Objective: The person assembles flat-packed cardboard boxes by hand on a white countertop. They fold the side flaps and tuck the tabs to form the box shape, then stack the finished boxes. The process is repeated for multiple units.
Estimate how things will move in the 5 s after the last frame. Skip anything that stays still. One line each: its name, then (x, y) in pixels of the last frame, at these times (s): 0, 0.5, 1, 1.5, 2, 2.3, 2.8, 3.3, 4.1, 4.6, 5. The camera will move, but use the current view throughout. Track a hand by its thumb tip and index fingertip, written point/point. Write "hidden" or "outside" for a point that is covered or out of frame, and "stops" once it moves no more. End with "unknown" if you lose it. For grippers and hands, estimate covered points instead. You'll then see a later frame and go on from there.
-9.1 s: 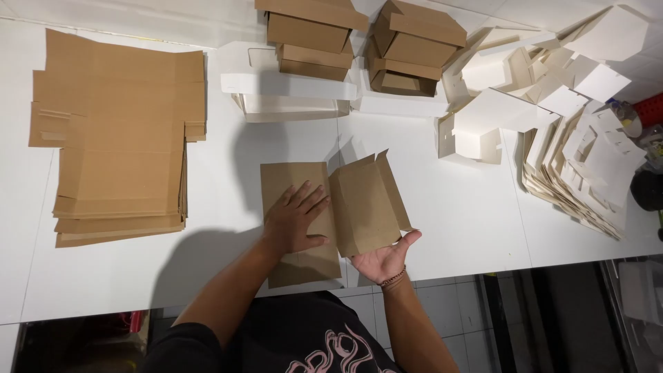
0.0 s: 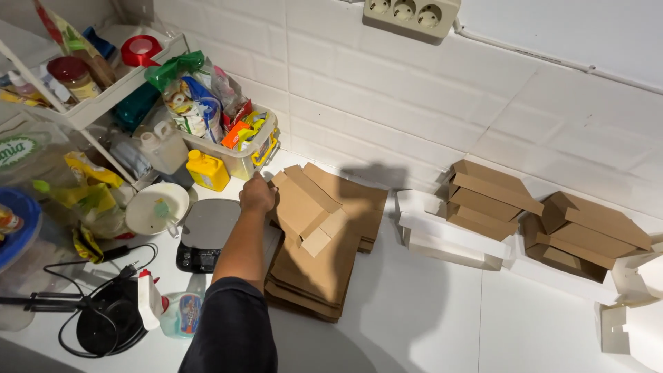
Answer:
brown cardboard box blank: (309, 207) (318, 222) (497, 366) outside outside outside outside outside outside outside outside
left hand: (273, 188)/(257, 176) (296, 211)/(294, 215) (404, 321)/(415, 316) (463, 329)/(465, 332) outside outside outside/(485, 370) outside outside outside/(463, 344) outside/(460, 369)

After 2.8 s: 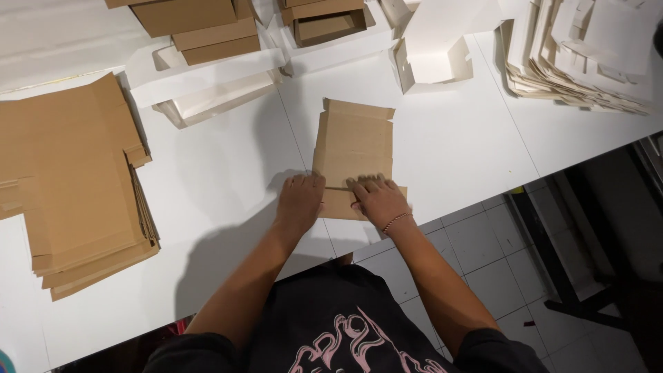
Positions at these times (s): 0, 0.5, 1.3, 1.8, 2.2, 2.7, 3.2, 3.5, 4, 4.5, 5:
brown cardboard box blank: (354, 166) (357, 163) (349, 171) (347, 177) (345, 166) (335, 174) (332, 173) (333, 169) (332, 173) (325, 176) (316, 187)
left hand: (320, 204)/(319, 182) (337, 204)/(336, 179) (322, 220)/(318, 228) (321, 199)/(277, 180) (319, 199)/(296, 198) (296, 215)/(288, 191) (326, 209)/(323, 191) (335, 213)/(339, 185) (343, 213)/(350, 191) (347, 219)/(347, 193) (350, 239)/(342, 206)
right hand: (351, 205)/(353, 186) (340, 238)/(358, 194) (388, 223)/(389, 228) (381, 218)/(408, 209) (383, 210)/(393, 214) (374, 210)/(382, 191) (345, 208)/(344, 187) (338, 228)/(348, 193) (381, 230)/(402, 220) (385, 232)/(411, 230) (377, 234)/(398, 239)

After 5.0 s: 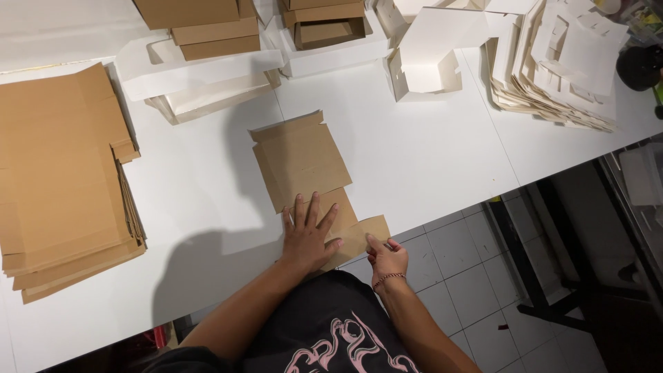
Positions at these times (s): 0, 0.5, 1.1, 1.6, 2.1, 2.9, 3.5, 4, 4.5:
brown cardboard box blank: (309, 189) (315, 173) (314, 171) (303, 171) (313, 180) (318, 186) (316, 191) (315, 193) (316, 196)
left hand: (341, 240)/(334, 207) (336, 211)/(337, 187) (299, 241)/(262, 229) (318, 243)/(305, 230) (238, 195)/(247, 206) (294, 164)/(293, 177) (297, 184)/(291, 189) (298, 176)/(290, 170) (303, 142)/(283, 127)
right hand: (367, 236)/(387, 241) (344, 240)/(345, 222) (328, 262)/(338, 224) (323, 262)/(323, 229) (382, 201)/(377, 196) (350, 176)/(356, 177) (337, 179)/(338, 178) (341, 186)/(361, 167) (339, 183)/(337, 171)

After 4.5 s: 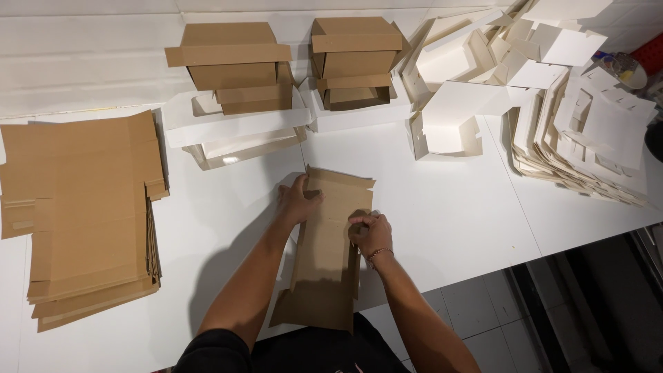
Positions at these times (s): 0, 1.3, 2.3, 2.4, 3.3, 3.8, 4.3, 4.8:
brown cardboard box blank: (328, 249) (333, 260) (339, 258) (339, 259) (335, 250) (336, 244) stops
left hand: (322, 194)/(304, 177) (316, 217)/(313, 205) (317, 185)/(308, 185) (312, 186)/(311, 187) (309, 229)/(306, 202) (339, 236)/(321, 202) (344, 236)/(322, 193) (280, 289)/(270, 268)
right hand: (352, 236)/(352, 223) (353, 221)/(353, 206) (370, 192)/(374, 193) (369, 189)/(371, 188) (371, 231)/(371, 208) (334, 241)/(355, 208) (333, 235)/(355, 204) (396, 303)/(391, 281)

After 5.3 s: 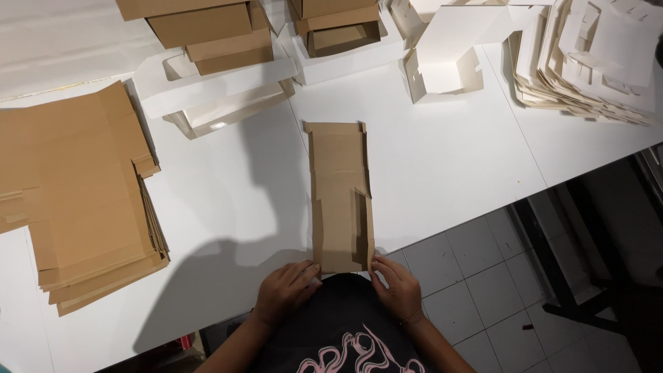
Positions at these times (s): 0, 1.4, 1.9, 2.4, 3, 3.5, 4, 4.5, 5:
brown cardboard box blank: (340, 199) (331, 196) (335, 215) (334, 241) (334, 237) (331, 230) (335, 241) (335, 230) (325, 245)
left hand: (320, 280)/(317, 269) (303, 238)/(293, 243) (316, 244)/(316, 256) (309, 254)/(302, 257) (298, 262)/(301, 238) (298, 260)/(299, 254) (297, 249)/(299, 226) (291, 222)/(298, 216) (277, 248)/(293, 219)
right hand: (370, 271)/(371, 265) (377, 234)/(387, 231) (374, 247)/(375, 251) (372, 256)/(368, 250) (374, 264)/(365, 239) (371, 259)/(379, 222) (370, 244)/(365, 218) (373, 218)/(359, 207) (372, 236)/(358, 213)

